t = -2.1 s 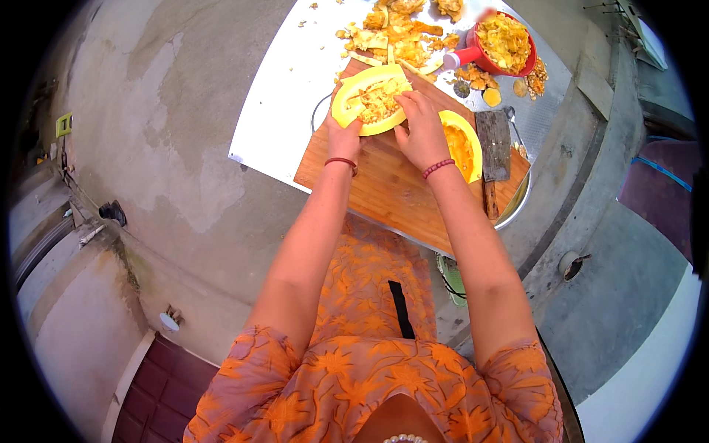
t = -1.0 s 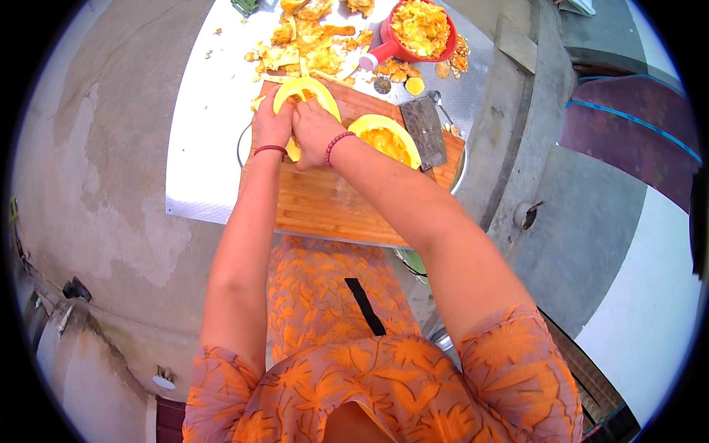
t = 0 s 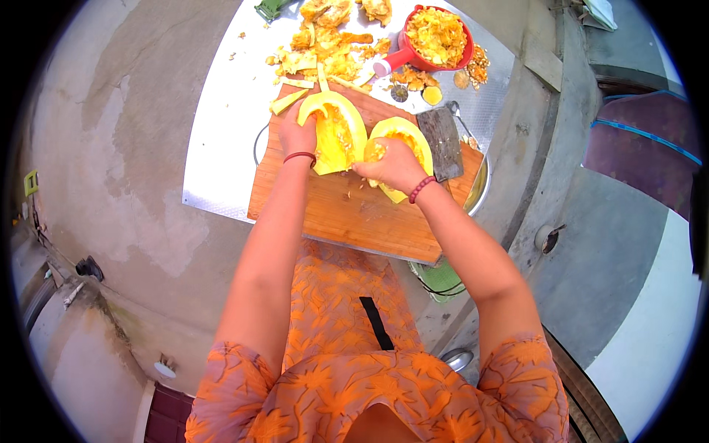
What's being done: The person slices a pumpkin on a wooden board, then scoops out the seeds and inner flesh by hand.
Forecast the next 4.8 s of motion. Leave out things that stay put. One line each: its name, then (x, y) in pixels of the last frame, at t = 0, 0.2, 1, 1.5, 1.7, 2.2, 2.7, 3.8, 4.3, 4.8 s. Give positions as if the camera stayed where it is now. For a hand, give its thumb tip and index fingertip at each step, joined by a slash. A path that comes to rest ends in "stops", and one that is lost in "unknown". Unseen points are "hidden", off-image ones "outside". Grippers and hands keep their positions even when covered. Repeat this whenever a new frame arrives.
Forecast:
yellow pumpkin half: (333, 133) (333, 135) (332, 140) (331, 135) (330, 133) (333, 144) (340, 138) (337, 144) (329, 145) (299, 137)
large clump of pumpkin pulp and seeds: (377, 153) (447, 72) (445, 36) hidden hidden hidden hidden hidden hidden hidden
left hand: (315, 114)/(305, 100) (312, 118)/(304, 103) (310, 122)/(302, 106) (312, 120)/(308, 101) (314, 120)/(310, 99) (318, 128)/(315, 108) (315, 118)/(318, 105) (331, 127)/(329, 108) (319, 127)/(316, 108) (290, 125)/(288, 110)
right hand: (356, 168)/(368, 156) (417, 73)/(427, 74) (447, 42)/(456, 29) (343, 132)/(336, 124) (331, 131)/(332, 121) (341, 127)/(338, 120) (320, 134)/(320, 133) (330, 163)/(328, 155) (329, 178)/(324, 175) (353, 165)/(345, 151)

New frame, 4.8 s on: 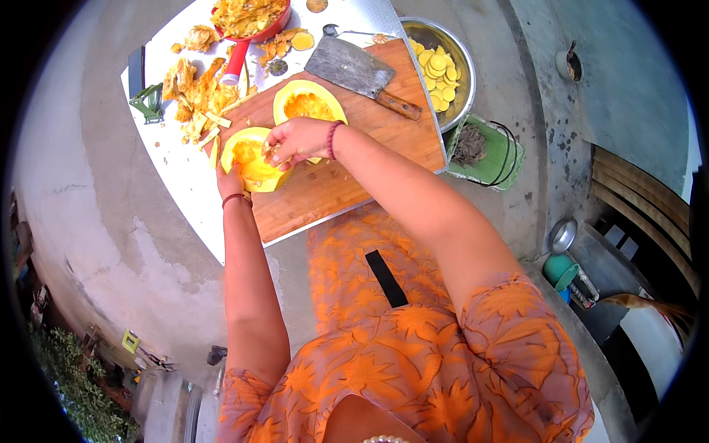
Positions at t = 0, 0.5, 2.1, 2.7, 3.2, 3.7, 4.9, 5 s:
yellow pumpkin half: (254, 159) (263, 176) (266, 162) (266, 159) (269, 154) (267, 166) (253, 176) (253, 176)
small handful of pumpkin seeds: (271, 152) (339, 64) hidden hidden hidden hidden hidden hidden
left hand: (239, 160)/(230, 151) (240, 178)/(229, 176) (246, 165)/(241, 158) (241, 163)/(238, 156) (243, 156)/(240, 154) (240, 157)/(235, 152) (320, 133)/(289, 126) (316, 132)/(283, 122)
right hand: (275, 161)/(265, 155) (345, 56)/(326, 51) (280, 160)/(269, 152) (255, 178)/(255, 174) (269, 192)/(268, 189) (294, 140)/(291, 138) (306, 124)/(298, 121) (322, 126)/(315, 125)

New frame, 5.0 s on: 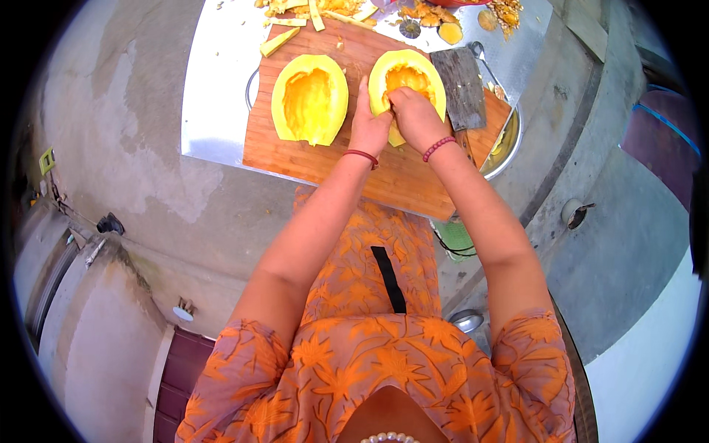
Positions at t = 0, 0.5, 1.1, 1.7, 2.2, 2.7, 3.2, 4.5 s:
yellow pumpkin half: (407, 90) (410, 88) (406, 100) (395, 87) (404, 95) (413, 95) (420, 97) (425, 105)
metal spoon: (483, 60) (483, 60) (483, 60) (480, 55) (442, 89) (424, 77) (428, 102) (437, 102)
left hand: (389, 111)/(368, 74) (388, 89)/(376, 67) (383, 99)/(376, 75) (376, 95)/(365, 78) (381, 98)/(366, 65) (395, 91)/(392, 58) (401, 96)/(401, 62) (407, 108)/(408, 75)
right hand: (397, 110)/(392, 103) (399, 135)/(396, 119) (497, 48)/(498, 45) (487, 58)/(490, 57) (454, 96)/(446, 73) (428, 83)/(415, 73) (428, 104)/(425, 95) (433, 105)/(438, 101)

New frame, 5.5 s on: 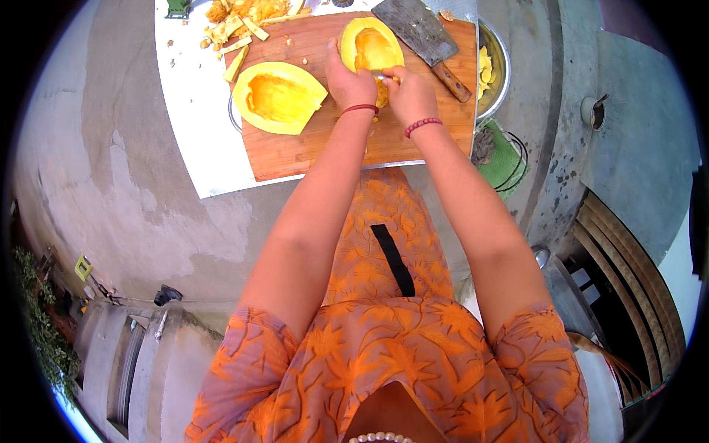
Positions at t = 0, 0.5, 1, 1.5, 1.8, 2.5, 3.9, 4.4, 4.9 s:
yellow pumpkin half: (372, 55) (373, 58) (362, 59) (359, 65) (358, 62) (355, 63) (369, 70) (371, 57) (367, 58)
metal spoon: (383, 76) (382, 35) (357, 73) (368, 51) (355, 79) (357, 75) (378, 109) (368, 64) (366, 80)
left hand: (355, 69)/(331, 42) (360, 66)/(339, 36) (348, 71)/(325, 42) (348, 82)/(328, 40) (345, 82)/(324, 40) (343, 83)/(321, 40) (347, 67)/(337, 41) (347, 55)/(342, 26) (346, 58)/(336, 29)
right hand: (383, 77)/(385, 74) (386, 38)/(385, 34) (363, 72)/(361, 69) (368, 67)/(366, 64) (361, 75)/(360, 73) (365, 76)/(362, 77) (383, 107)/(377, 102) (377, 74)/(369, 68) (377, 84)/(371, 79)

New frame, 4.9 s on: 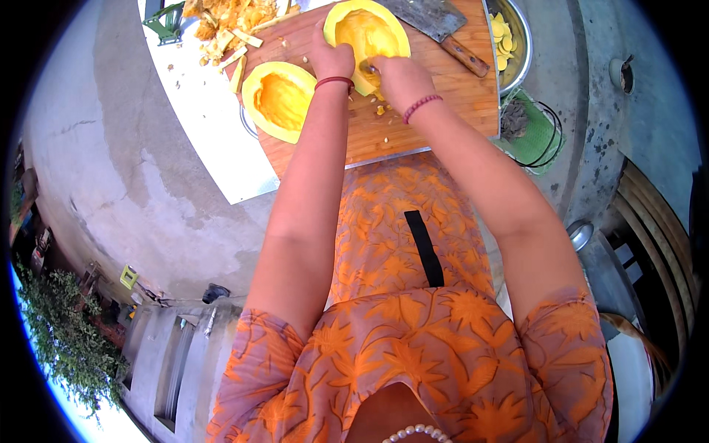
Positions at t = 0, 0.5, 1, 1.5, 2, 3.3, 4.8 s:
yellow pumpkin half: (367, 44) (372, 40) (367, 36) (369, 34) (362, 38) (357, 41) (328, 19)
metal spoon: (370, 68) (390, 84) (386, 26) (389, 79) (398, 59) (379, 87) (385, 12)
left hand: (345, 49)/(327, 22) (349, 45)/(335, 15) (347, 39)/(331, 5) (346, 39)/(329, 6) (340, 44)/(323, 13) (333, 47)/(313, 14) (310, 37)/(282, 25)
right hand: (382, 70)/(376, 65) (397, 84)/(391, 82) (396, 29)/(389, 23) (393, 82)/(390, 77) (402, 64)/(396, 56) (383, 83)/(378, 78) (396, 30)/(394, 18)

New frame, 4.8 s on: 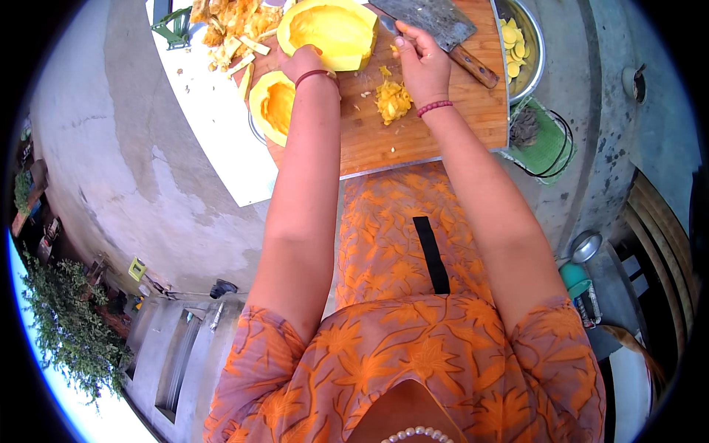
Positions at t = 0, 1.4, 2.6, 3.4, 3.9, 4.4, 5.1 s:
yellow pumpkin half: (328, 31) (305, 18) stops
metal spoon: (387, 21) (365, 95) (321, 86) (305, 77) (300, 71) (303, 70) (308, 69)
left hand: (313, 47)/(286, 35) (256, 100)/(235, 98) (310, 109)/(277, 96) (302, 103)/(269, 92) (309, 106)/(273, 93) (311, 110)/(278, 95) (305, 106)/(277, 90)
right hand: (398, 40)/(396, 27) (376, 102)/(368, 91) (332, 94)/(329, 87) (312, 78)/(312, 72) (303, 76)/(303, 75) (309, 78)/(306, 74) (306, 81)/(307, 78)

